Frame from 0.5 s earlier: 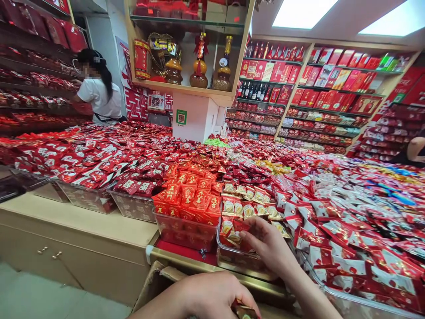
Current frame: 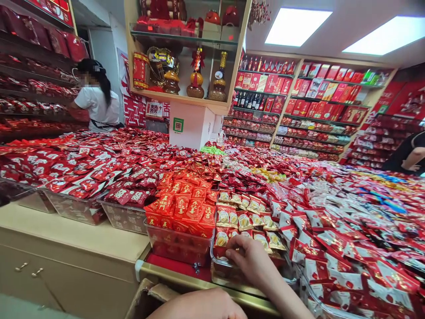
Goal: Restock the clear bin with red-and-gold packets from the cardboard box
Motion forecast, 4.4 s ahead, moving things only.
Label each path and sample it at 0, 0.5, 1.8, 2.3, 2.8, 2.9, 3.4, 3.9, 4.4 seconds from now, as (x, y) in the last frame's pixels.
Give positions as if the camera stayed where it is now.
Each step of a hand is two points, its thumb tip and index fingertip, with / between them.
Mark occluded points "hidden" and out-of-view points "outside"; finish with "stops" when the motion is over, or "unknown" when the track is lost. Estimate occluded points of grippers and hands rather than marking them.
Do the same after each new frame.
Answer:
red-and-gold candy packet: hidden hidden (262, 266) (245, 252) (237, 248) (237, 249) hidden hidden hidden
red-and-gold candy packet: hidden hidden (220, 311) hidden hidden hidden (235, 290) (266, 291) (271, 254)
red-and-gold candy packet: hidden hidden (227, 282) (218, 261) (217, 260) (218, 260) (225, 262) (239, 289) (231, 274)
right hand: (230, 251)/(227, 255) (232, 250)/(230, 250) (272, 279)/(267, 266) (256, 254)/(248, 250) (244, 256)/(236, 254) (246, 256)/(238, 253) (252, 290)/(245, 280) (280, 287)/(274, 280) (284, 256)/(275, 236)

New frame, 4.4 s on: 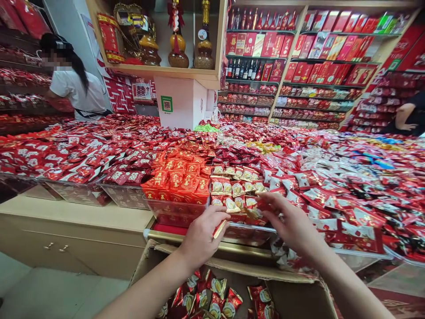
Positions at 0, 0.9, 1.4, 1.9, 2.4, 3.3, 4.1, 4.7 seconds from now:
red-and-gold candy packet: (219, 229) (223, 219) (244, 208) (246, 213) (247, 214) hidden hidden hidden
left hand: (227, 224)/(233, 221) (229, 218)/(235, 210) (245, 214)/(247, 202) (242, 209)/(246, 206) (243, 215)/(245, 214) (237, 215)/(243, 215) (241, 220)/(244, 216) (243, 217)/(246, 215)
right hand: (267, 210)/(259, 196) (259, 217)/(253, 218) (252, 214)/(248, 212) (255, 230)/(255, 227) (253, 247)/(250, 237) (261, 241)/(255, 237) (262, 242)/(254, 238) (273, 215)/(266, 212)

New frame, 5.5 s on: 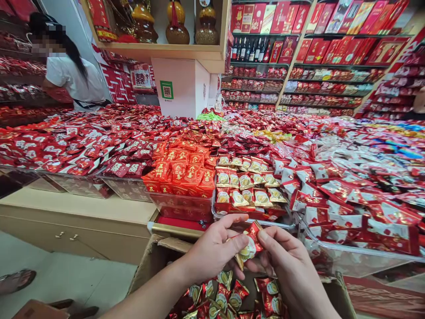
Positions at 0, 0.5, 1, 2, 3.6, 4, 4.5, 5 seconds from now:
red-and-gold candy packet: (248, 245) (250, 242) (256, 237) (269, 211) hidden hidden hidden hidden
red-and-gold candy packet: hidden hidden hidden hidden (285, 282) (285, 204) (266, 208) (257, 207)
left hand: (254, 237)/(253, 223) (251, 274)/(257, 233) (240, 248)/(241, 222) (234, 232)/(242, 231) (283, 281)/(278, 258) (264, 217)/(260, 215) (253, 208)/(252, 212) (248, 210)/(248, 212)
right hand: (261, 234)/(261, 244) (262, 245)/(260, 221) (275, 237)/(273, 224) (276, 208)/(267, 214) (300, 264)/(291, 258) (302, 200)/(292, 191) (276, 206)/(265, 208) (269, 209)/(258, 209)

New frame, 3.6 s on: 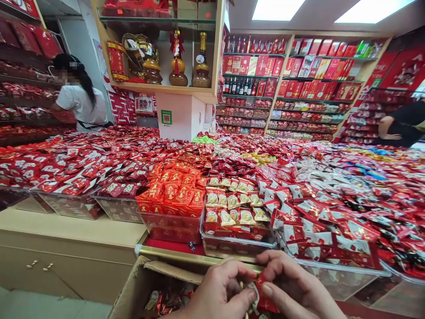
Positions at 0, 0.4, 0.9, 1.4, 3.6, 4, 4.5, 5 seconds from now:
red-and-gold candy packet: (260, 297) (264, 223) (250, 228) (242, 227) hidden hidden hidden hidden
red-and-gold candy packet: hidden hidden hidden hidden hidden (235, 273) (264, 232) (257, 230)
left hand: (259, 297)/(257, 275) (247, 236)/(245, 234) (239, 228)/(238, 231) (234, 229)/(235, 231) (231, 294)/(233, 256) (234, 289)/(238, 267) (249, 246)/(249, 236) (247, 230)/(242, 233)
right hand: (271, 277)/(266, 273) (277, 219)/(269, 210) (259, 225)/(249, 227) (253, 228)/(243, 228) unknown

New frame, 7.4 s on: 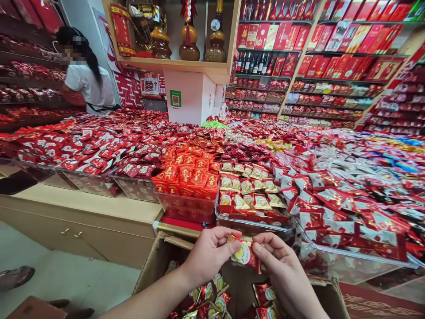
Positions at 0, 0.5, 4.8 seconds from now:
left hand: (246, 244)/(244, 238) (245, 248)/(235, 247) (240, 254)/(240, 247)
right hand: (255, 246)/(254, 242) (256, 254)/(264, 249) unknown

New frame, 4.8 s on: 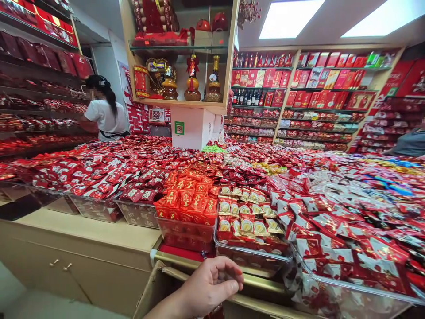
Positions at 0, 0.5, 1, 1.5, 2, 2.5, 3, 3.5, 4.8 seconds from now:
red-and-gold candy packet: hidden (248, 289) (249, 274) (246, 272) (244, 222) (242, 228) (247, 228) (247, 228) hidden
red-and-gold candy packet: hidden (233, 267) (231, 277) (227, 266) (222, 263) (223, 265) (232, 259) (240, 258) (223, 223)
left hand: (241, 286)/(242, 279) (243, 271)/(239, 258) (251, 286)/(240, 252) (240, 270)/(231, 246) (233, 264)/(228, 246) (222, 257)/(226, 245) (238, 267)/(240, 254) (236, 265)/(233, 245) (229, 273)/(235, 262)

